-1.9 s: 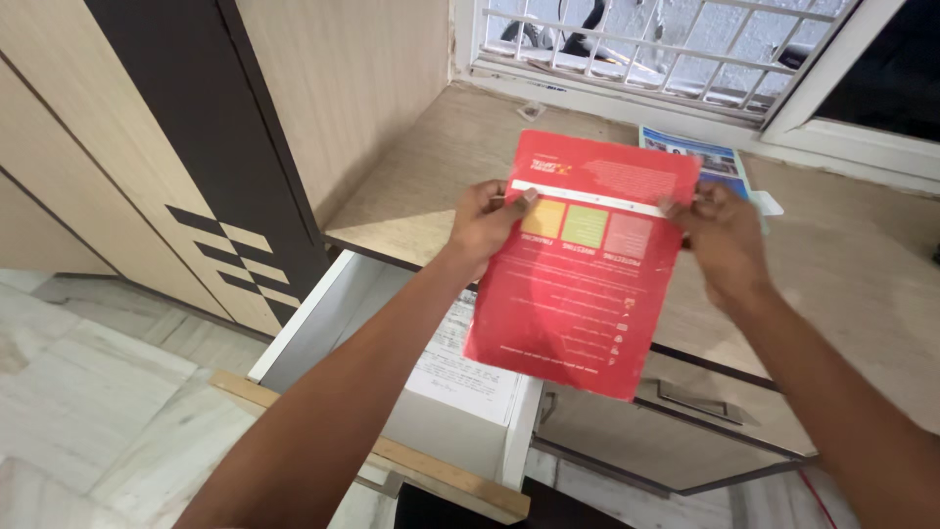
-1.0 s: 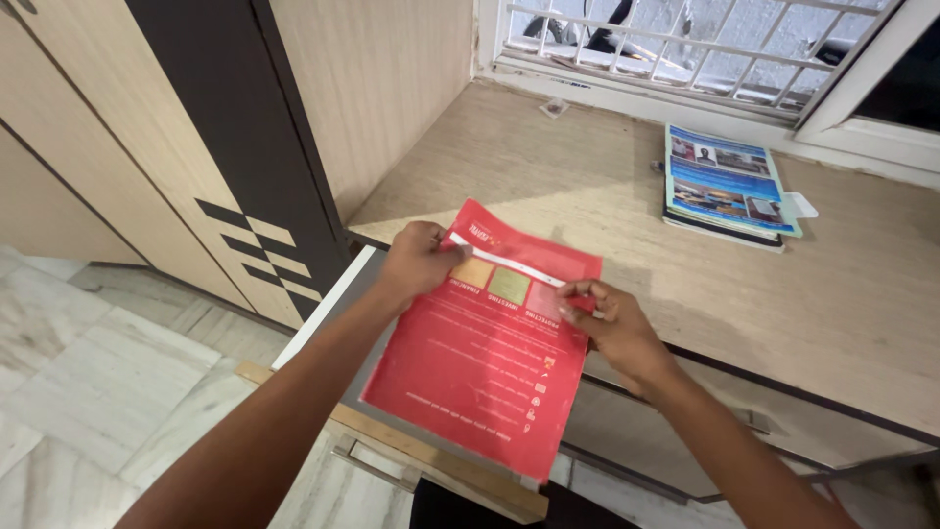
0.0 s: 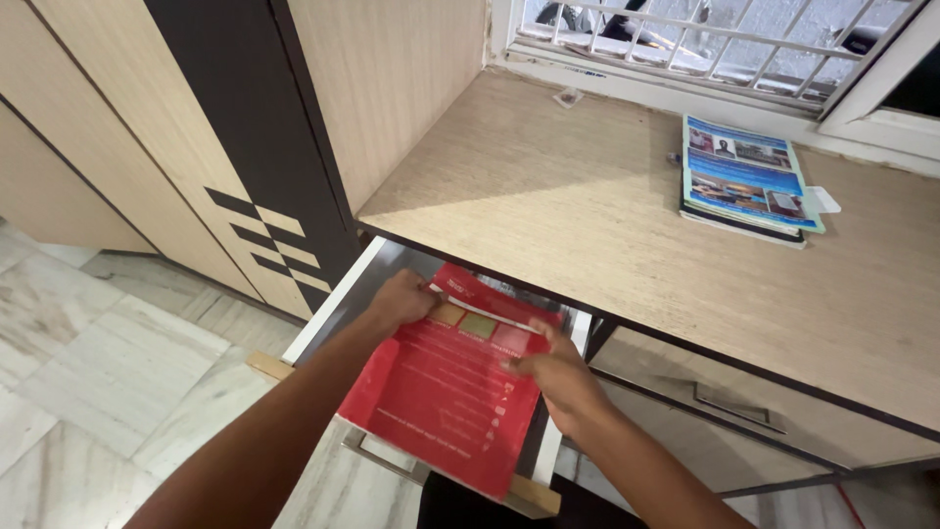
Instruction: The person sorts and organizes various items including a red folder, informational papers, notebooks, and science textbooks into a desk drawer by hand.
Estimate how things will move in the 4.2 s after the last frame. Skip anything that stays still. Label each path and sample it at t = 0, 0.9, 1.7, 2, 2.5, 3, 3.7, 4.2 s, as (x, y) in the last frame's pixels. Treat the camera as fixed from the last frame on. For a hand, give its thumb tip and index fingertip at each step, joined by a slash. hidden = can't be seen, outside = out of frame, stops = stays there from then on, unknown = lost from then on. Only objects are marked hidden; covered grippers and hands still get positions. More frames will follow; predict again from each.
red folder: (452, 376) (473, 357) (485, 344) (488, 341) (491, 344) (481, 333) (495, 326) (493, 327)
left hand: (445, 296)/(431, 301) (461, 330)/(447, 291) (472, 309)/(454, 280) (474, 309)/(466, 276) (471, 324)/(467, 274) (468, 327)/(450, 282) (458, 324)/(452, 278) (450, 323)/(445, 314)
right hand: (502, 365)/(531, 325) (494, 342)/(531, 304) (500, 325)/(532, 290) (505, 317)/(509, 308) (503, 323)/(518, 317) (473, 396)/(485, 308) (487, 411)/(481, 333) (492, 404)/(477, 333)

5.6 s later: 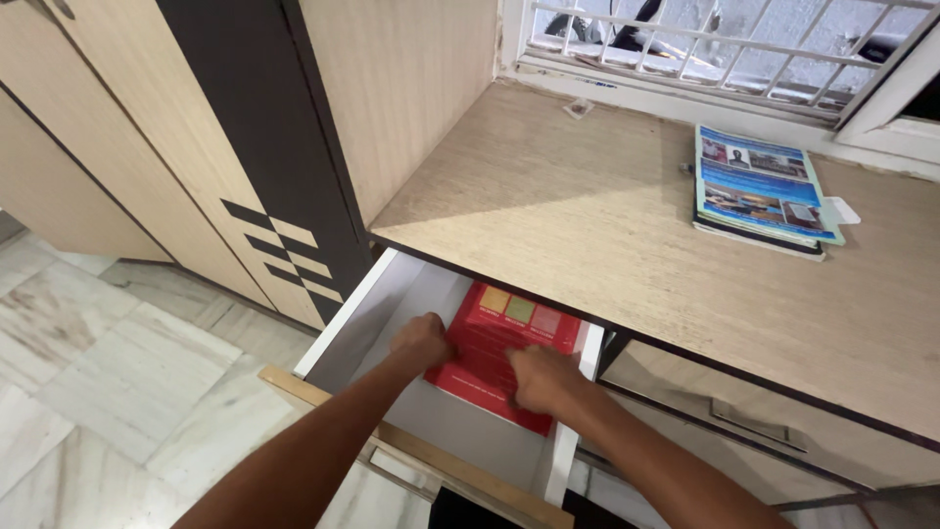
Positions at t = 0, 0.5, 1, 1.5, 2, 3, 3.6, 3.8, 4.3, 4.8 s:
blue and yellow printed leaflet: (761, 182) (761, 182) (761, 182) (761, 182) (761, 182) (754, 188) (755, 188) (757, 183) (782, 183) (774, 196)
left hand: (454, 350)/(439, 337) (514, 294)/(519, 300) (606, 255)/(615, 252) (678, 248)/(680, 239) (683, 249)/(696, 209) (685, 248)/(696, 209) (677, 248)/(699, 206) (674, 246)/(701, 202) (737, 196)/(722, 156) (740, 165)/(725, 172)
right hand: (516, 402)/(512, 360) (520, 361)/(523, 331) (601, 286)/(603, 282) (741, 276)/(745, 270) (787, 260)/(796, 214) (775, 248)/(770, 225) (799, 240)/(778, 230) (818, 227)/(798, 218) (899, 172)/(868, 167) (933, 151)/(918, 148)

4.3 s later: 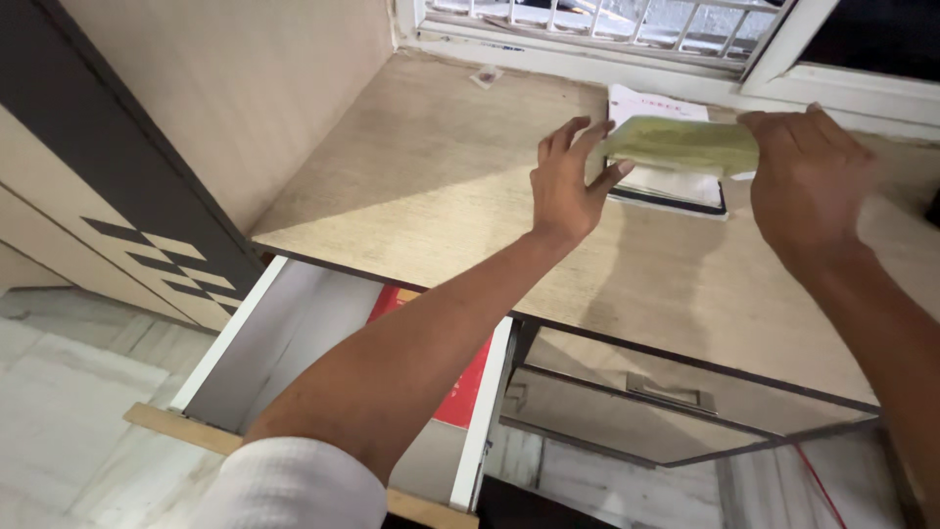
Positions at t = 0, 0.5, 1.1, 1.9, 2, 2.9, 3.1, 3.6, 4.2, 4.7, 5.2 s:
blue and yellow printed leaflet: (680, 145) (666, 169) (577, 147) (424, 269) (410, 291) (346, 433) (366, 429) (409, 398) (431, 362) (434, 360) (432, 350)
left hand: (628, 165)/(610, 122) (609, 136)/(600, 144) (477, 108)/(485, 131) (347, 242)/(334, 211) (339, 294)/(325, 218) (269, 396)/(279, 357) (298, 393)/(317, 352) (369, 374)/(363, 326) (413, 345)/(401, 301) (409, 362)/(390, 303) (392, 346)/(376, 295)
right hand: (777, 130)/(748, 126) (802, 107)/(788, 104) (665, 149)/(705, 96) (492, 282)/(516, 249) (481, 291)/(505, 261) (419, 396)/(418, 389) (418, 404)/(425, 391) (452, 402)/(458, 370) (462, 371)/(464, 365) (446, 393)/(449, 337) (423, 454)/(416, 348)

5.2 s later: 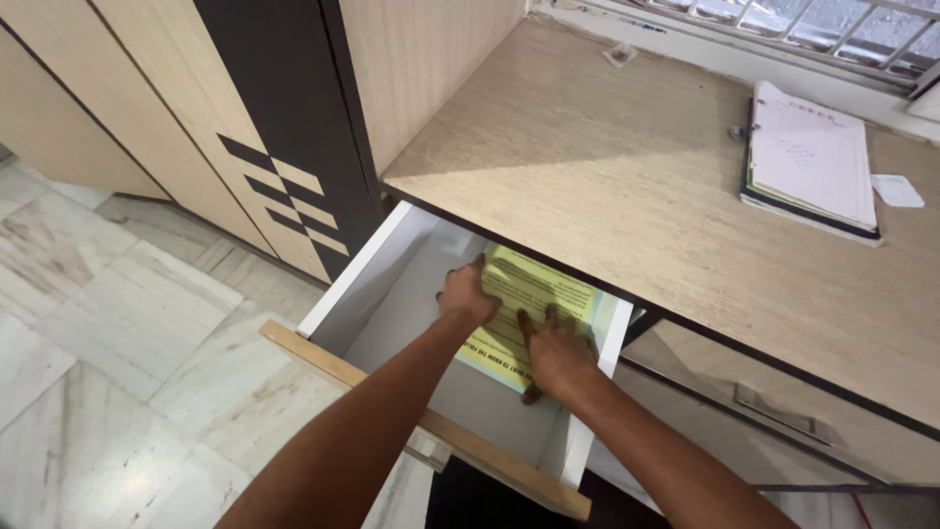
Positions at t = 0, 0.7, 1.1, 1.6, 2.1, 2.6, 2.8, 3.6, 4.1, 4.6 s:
left hand: (493, 305)/(482, 253) (480, 306)/(478, 258) (493, 312)/(470, 295) (492, 308)/(471, 277) (496, 273)/(500, 264) (626, 242)/(645, 245) (671, 240)/(685, 235) (773, 216)/(736, 162) (795, 196)/(763, 172) (784, 194)/(759, 177)
right hand: (522, 412)/(522, 309) (532, 402)/(524, 311) (534, 400)/(523, 310) (533, 405)/(521, 310) (518, 363)/(530, 308) (660, 281)/(663, 264) (729, 267)/(731, 254) (856, 246)/(892, 222) (855, 234)/(874, 216) (859, 230)/(869, 227)

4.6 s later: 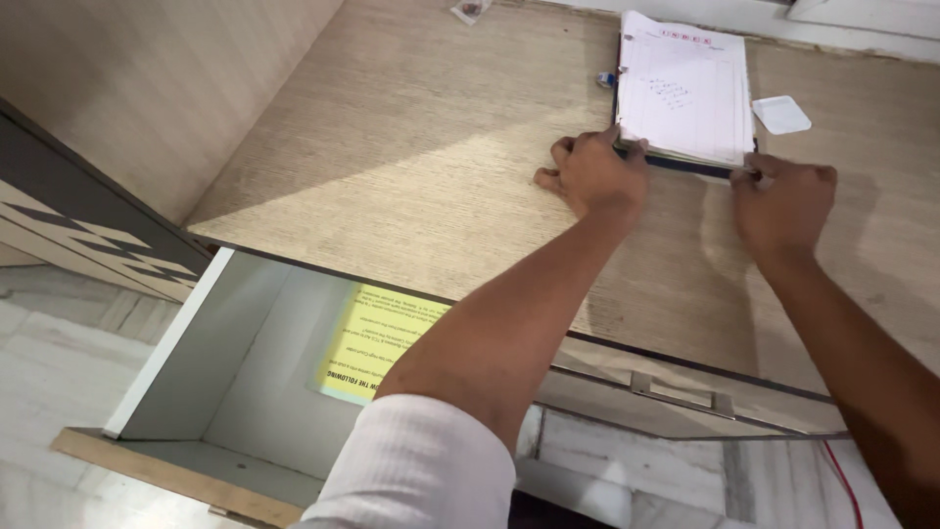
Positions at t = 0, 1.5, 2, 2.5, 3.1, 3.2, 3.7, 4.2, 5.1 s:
white coverless notebook with index page: (681, 88) (716, 118) (723, 130) (717, 148) (714, 161) (709, 163) (612, 181) (577, 224) (495, 244)
left hand: (644, 151)/(619, 134) (669, 179)/(661, 169) (667, 172)/(646, 149) (646, 185)/(624, 164) (643, 185)/(628, 208) (639, 192)/(623, 217) (573, 205)/(568, 201) (544, 249)/(529, 270) (446, 267)/(445, 273)
right hand: (738, 175)/(750, 168) (788, 178)/(820, 162) (777, 201)/(795, 180) (769, 233)/(783, 216) (773, 268)/(792, 252) (768, 268)/(788, 252) (692, 266)/(697, 251) (680, 265)/(688, 245) (560, 273)/(556, 280)

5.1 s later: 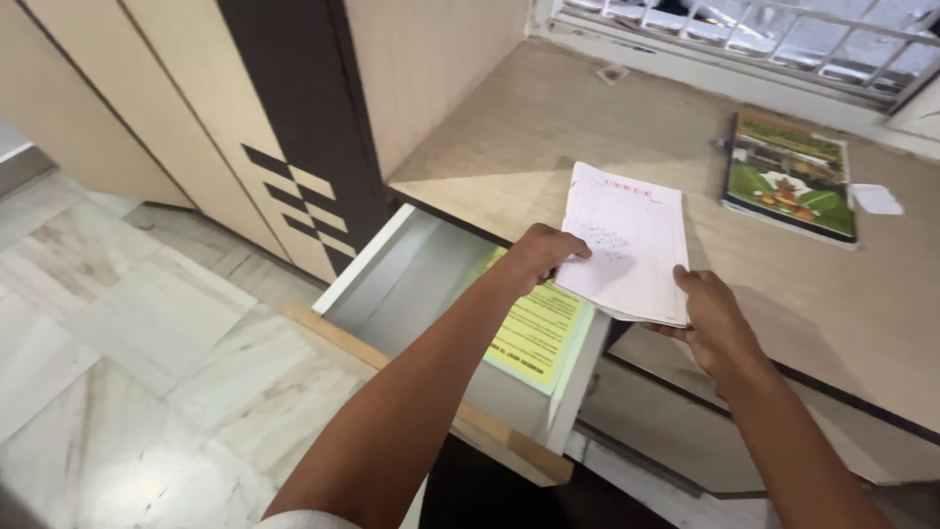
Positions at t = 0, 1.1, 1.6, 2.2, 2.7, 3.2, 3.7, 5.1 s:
white coverless notebook with index page: (624, 242) (530, 271) (456, 329) (476, 317) (475, 302) (453, 283) (434, 279) (426, 277)
left hand: (587, 250)/(577, 259) (480, 258)/(483, 252) (437, 268)/(419, 260) (457, 291)/(434, 280) (456, 274)/(436, 262) (442, 274)/(430, 254) (464, 328)/(461, 252) (459, 306)/(472, 262)
right hand: (678, 271)/(667, 281) (569, 279)/(580, 271) (504, 325)/(515, 312) (515, 317)/(543, 293) (509, 302)/(525, 279) (483, 293)/(487, 263) (498, 305)/(496, 263) (497, 305)/(494, 274)

